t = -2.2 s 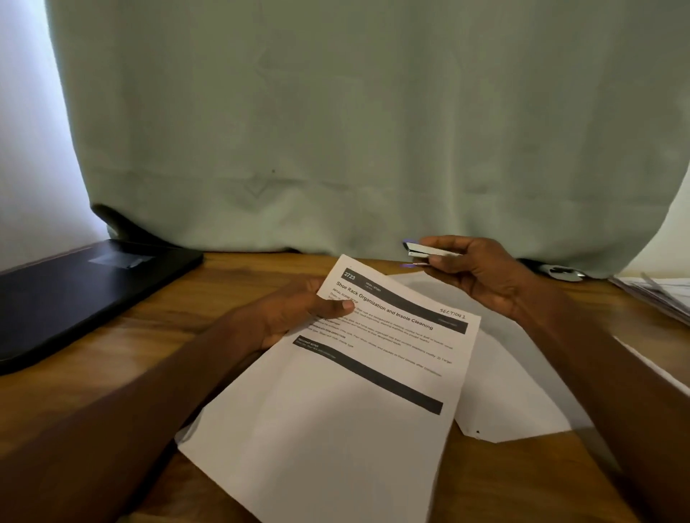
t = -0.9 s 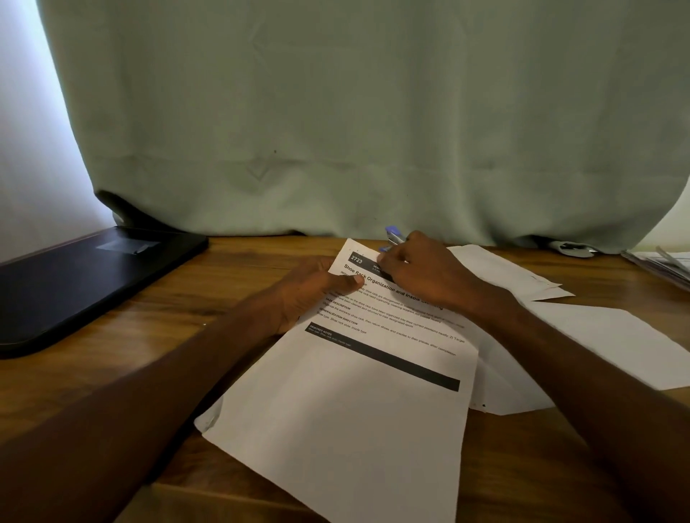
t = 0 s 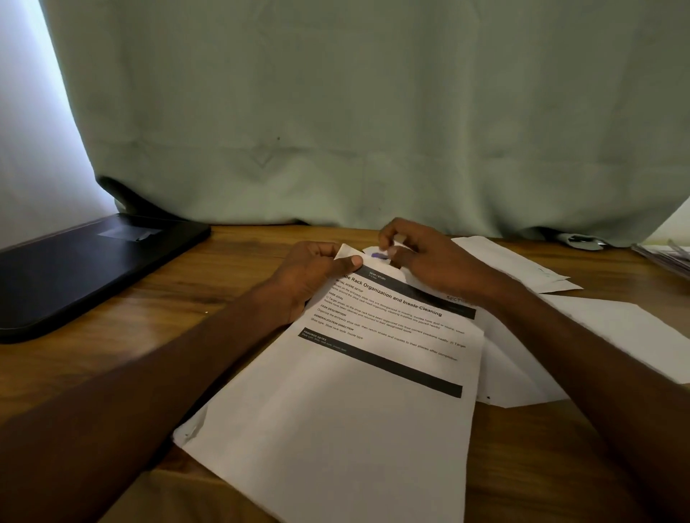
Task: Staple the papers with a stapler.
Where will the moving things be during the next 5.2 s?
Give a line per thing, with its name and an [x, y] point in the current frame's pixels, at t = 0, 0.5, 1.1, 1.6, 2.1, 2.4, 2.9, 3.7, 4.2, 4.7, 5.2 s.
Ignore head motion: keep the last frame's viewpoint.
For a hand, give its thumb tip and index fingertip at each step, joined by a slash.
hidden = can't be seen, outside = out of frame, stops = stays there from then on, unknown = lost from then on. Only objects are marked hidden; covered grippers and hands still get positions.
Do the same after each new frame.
small blue and silver stapler: [384, 254] [394, 258] [389, 271] [380, 274] [382, 271] [385, 264] [387, 274] [376, 268] [376, 275] [378, 271] [380, 259]
stack of printed papers: [358, 383] [361, 386] [365, 383] [372, 385] [375, 383] [375, 385] [372, 391] [363, 379] [370, 388] [379, 378] [365, 370]
left hand: [363, 260]/[360, 258] [367, 264]/[364, 260] [367, 263]/[368, 260] [367, 271]/[361, 258] [366, 259]/[366, 258] [371, 272]/[371, 269] [374, 277]/[369, 278] [363, 260]/[357, 273] [377, 282]/[372, 269] [371, 277]/[368, 262] [369, 267]/[365, 268]
right hand: [386, 245]/[380, 247] [391, 247]/[379, 255] [375, 276]/[368, 256] [376, 272]/[370, 255] [370, 267]/[368, 261] [384, 263]/[377, 262] [382, 273]/[376, 276] [372, 267]/[371, 258] [362, 276]/[361, 268] [360, 273]/[358, 267] [379, 259]/[369, 254]

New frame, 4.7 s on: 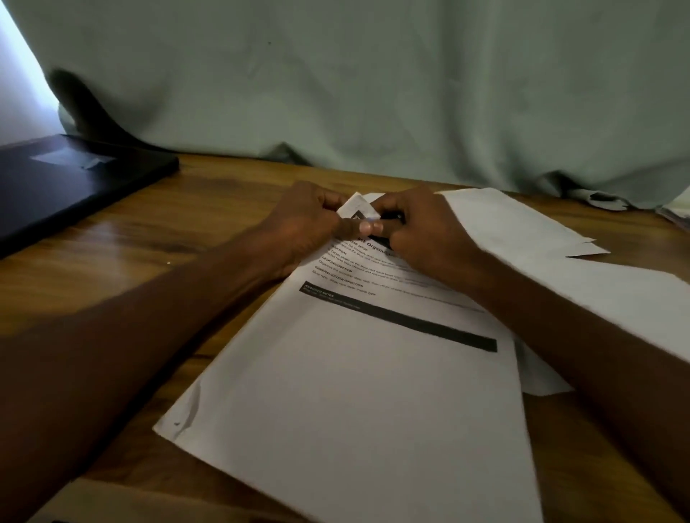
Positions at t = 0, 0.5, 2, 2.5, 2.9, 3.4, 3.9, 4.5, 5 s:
small blue and silver stapler: [383, 222] [389, 206] [388, 196] [388, 193] [387, 193] [386, 201] [388, 191] [378, 201] [402, 196]
stack of printed papers: [377, 345] [362, 336] [360, 342] [379, 341] [384, 343] [393, 348] [391, 345] [412, 346] [415, 355]
left hand: [375, 229]/[371, 211] [374, 216]/[367, 217] [357, 198]/[354, 213] [358, 202]/[353, 216] [363, 208]/[357, 217] [368, 226]/[362, 224] [367, 212]/[359, 216] [355, 219]/[368, 221] [379, 229]/[377, 214]
right hand: [361, 223]/[359, 216] [387, 206]/[374, 200] [352, 209]/[372, 194] [362, 197]/[386, 217] [364, 202]/[381, 217] [365, 210]/[386, 213] [366, 198]/[387, 212] [371, 206]/[368, 204] [371, 216]/[392, 218]

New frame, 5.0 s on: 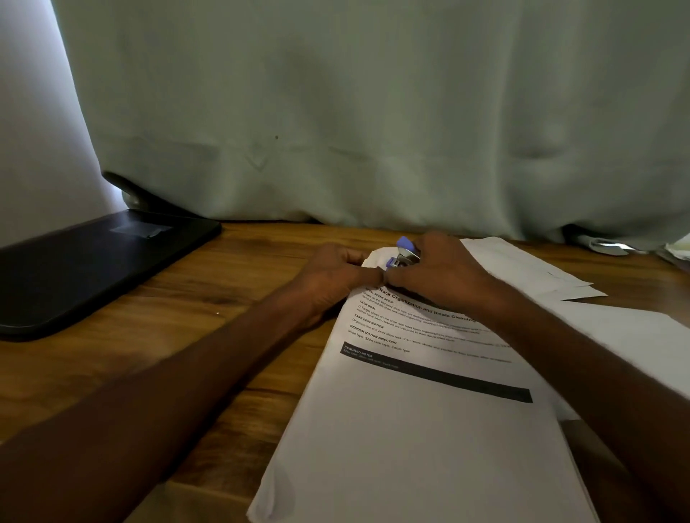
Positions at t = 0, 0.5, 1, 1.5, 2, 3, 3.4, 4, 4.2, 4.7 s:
small blue and silver stapler: [405, 253] [402, 257] [414, 233] [336, 256] [254, 284] [236, 298] [243, 306] stops
stack of printed papers: [427, 393] [416, 391] [413, 390] [233, 236] [232, 199] [273, 205] [300, 196] [529, 286] [580, 282] outside
left hand: [389, 280]/[387, 267] [382, 270]/[380, 269] [375, 272]/[374, 271] [121, 227]/[124, 233] [128, 225]/[136, 224] [175, 221]/[169, 225] [204, 193]/[200, 195] [449, 183]/[452, 189] [579, 227]/[580, 236] outside
right hand: [382, 269]/[400, 271] [384, 269]/[405, 276] [393, 236]/[400, 241] [316, 277]/[329, 278] [231, 306]/[242, 303] [218, 319]/[212, 288] [282, 212]/[277, 204] [634, 215]/[616, 216] outside outside

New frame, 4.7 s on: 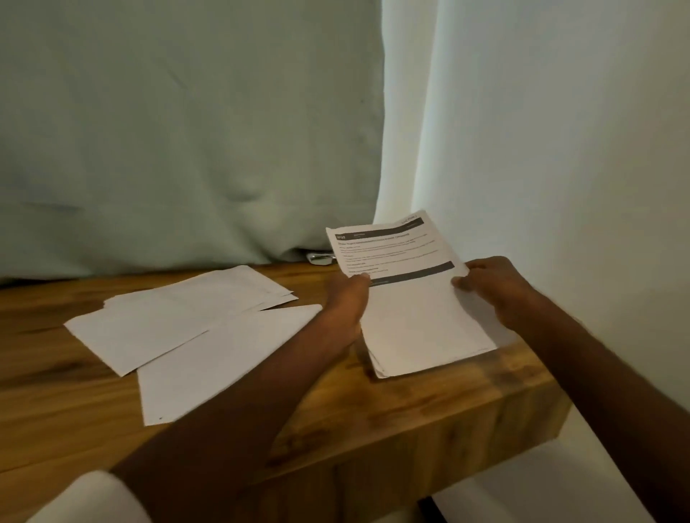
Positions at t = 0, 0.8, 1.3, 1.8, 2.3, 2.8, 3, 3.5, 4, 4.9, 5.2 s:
stack of printed papers: [412, 286] [452, 294] [447, 285] [447, 284] [432, 291] [399, 285] stops
sheet with two black bars: [172, 317] [172, 317] [172, 317] [172, 317] [172, 317] [204, 310] [187, 315] [163, 289] [181, 253] [127, 299] [105, 302]
sheet with gray header: [216, 358] [216, 358] [216, 358] [216, 358] [216, 358] [216, 358] [216, 358] [216, 358] [216, 358] [241, 356] [240, 350]
left hand: [364, 277]/[368, 270] [407, 292]/[399, 284] [400, 298]/[397, 289] [406, 306]/[404, 296] [387, 284]/[384, 269] [213, 313]/[197, 299] [204, 314]/[183, 302] [145, 277]/[144, 278] [117, 254]/[137, 256] [85, 296]/[68, 293] [197, 296]/[188, 276]
right hand: [455, 284]/[454, 277] [485, 277]/[487, 269] [480, 269]/[479, 262] [479, 265]/[480, 260] [440, 273]/[442, 258] [254, 289]/[248, 291] [242, 288]/[237, 289] [237, 298]/[241, 279] [218, 248]/[215, 243] [267, 319]/[296, 301] [279, 318]/[301, 302]

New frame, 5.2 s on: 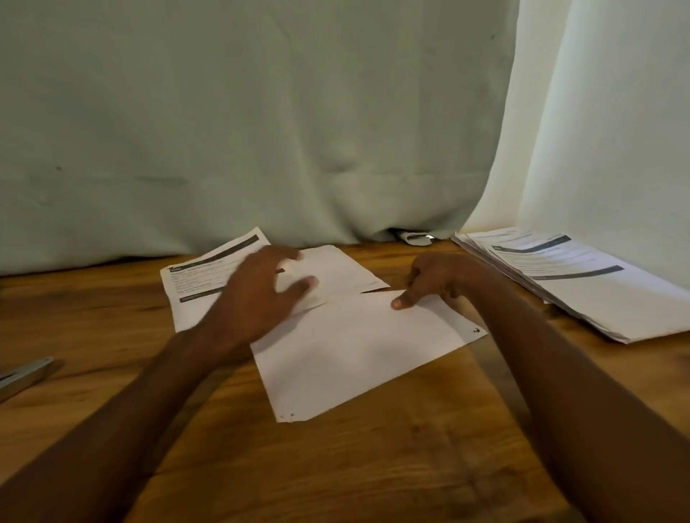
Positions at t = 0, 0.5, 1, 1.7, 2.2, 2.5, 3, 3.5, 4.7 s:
sheet with two black bars: [221, 283] [221, 283] [221, 283] [221, 283] [221, 283] [221, 283] [248, 289] [245, 320] [110, 364]
sheet with gray header: [356, 343] [367, 308] [279, 237] [305, 260] [288, 265] [267, 286] [161, 282] [193, 284] [236, 288]
left hand: [313, 279]/[298, 255] [401, 366]/[381, 277] [248, 218]/[248, 209] [264, 239]/[270, 228] [235, 235]/[234, 228] [235, 253]/[242, 242] [102, 263]/[103, 248] [143, 271]/[148, 253] [182, 268]/[186, 235]
right hand: [393, 307]/[412, 289] [393, 242]/[391, 242] [395, 175]/[361, 192] [383, 204]/[377, 199] [345, 233]/[338, 230] [324, 249]/[320, 249] [286, 312]/[275, 290] [297, 303]/[281, 299] [352, 256]/[357, 257]

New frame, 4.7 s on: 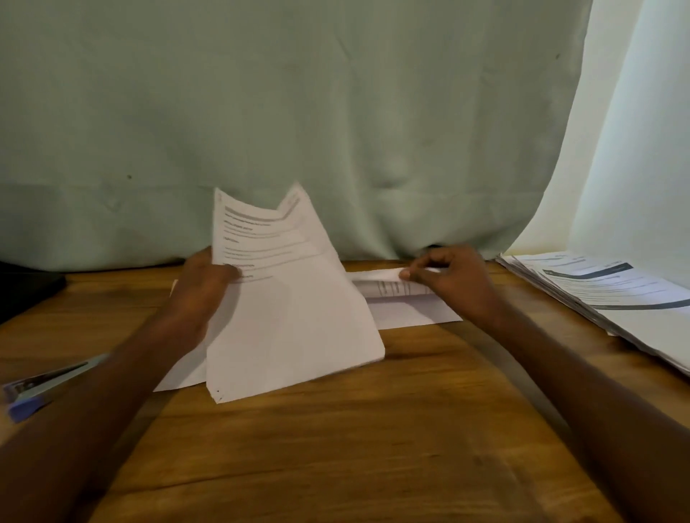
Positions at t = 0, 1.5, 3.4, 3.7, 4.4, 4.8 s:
sheet with gray header: [286, 297] [210, 256] [160, 191] [218, 245] [203, 268] [186, 254]
sheet with gray header and dense text: [386, 285] [389, 268] [370, 264] [377, 249] [363, 268] [359, 281]
white printed sheet: [410, 313] [410, 313] [321, 239] [325, 282] [286, 325] [286, 325]
left hand: [236, 274]/[243, 243] [174, 261]/[175, 247] [146, 233]/[143, 209] [192, 271]/[194, 250] [166, 266]/[173, 251] [161, 257]/[164, 237]
right hand: [402, 272]/[406, 273] [451, 274]/[452, 259] [444, 265]/[425, 242] [432, 250]/[411, 227] [431, 252]/[433, 236] [425, 262]/[425, 246]

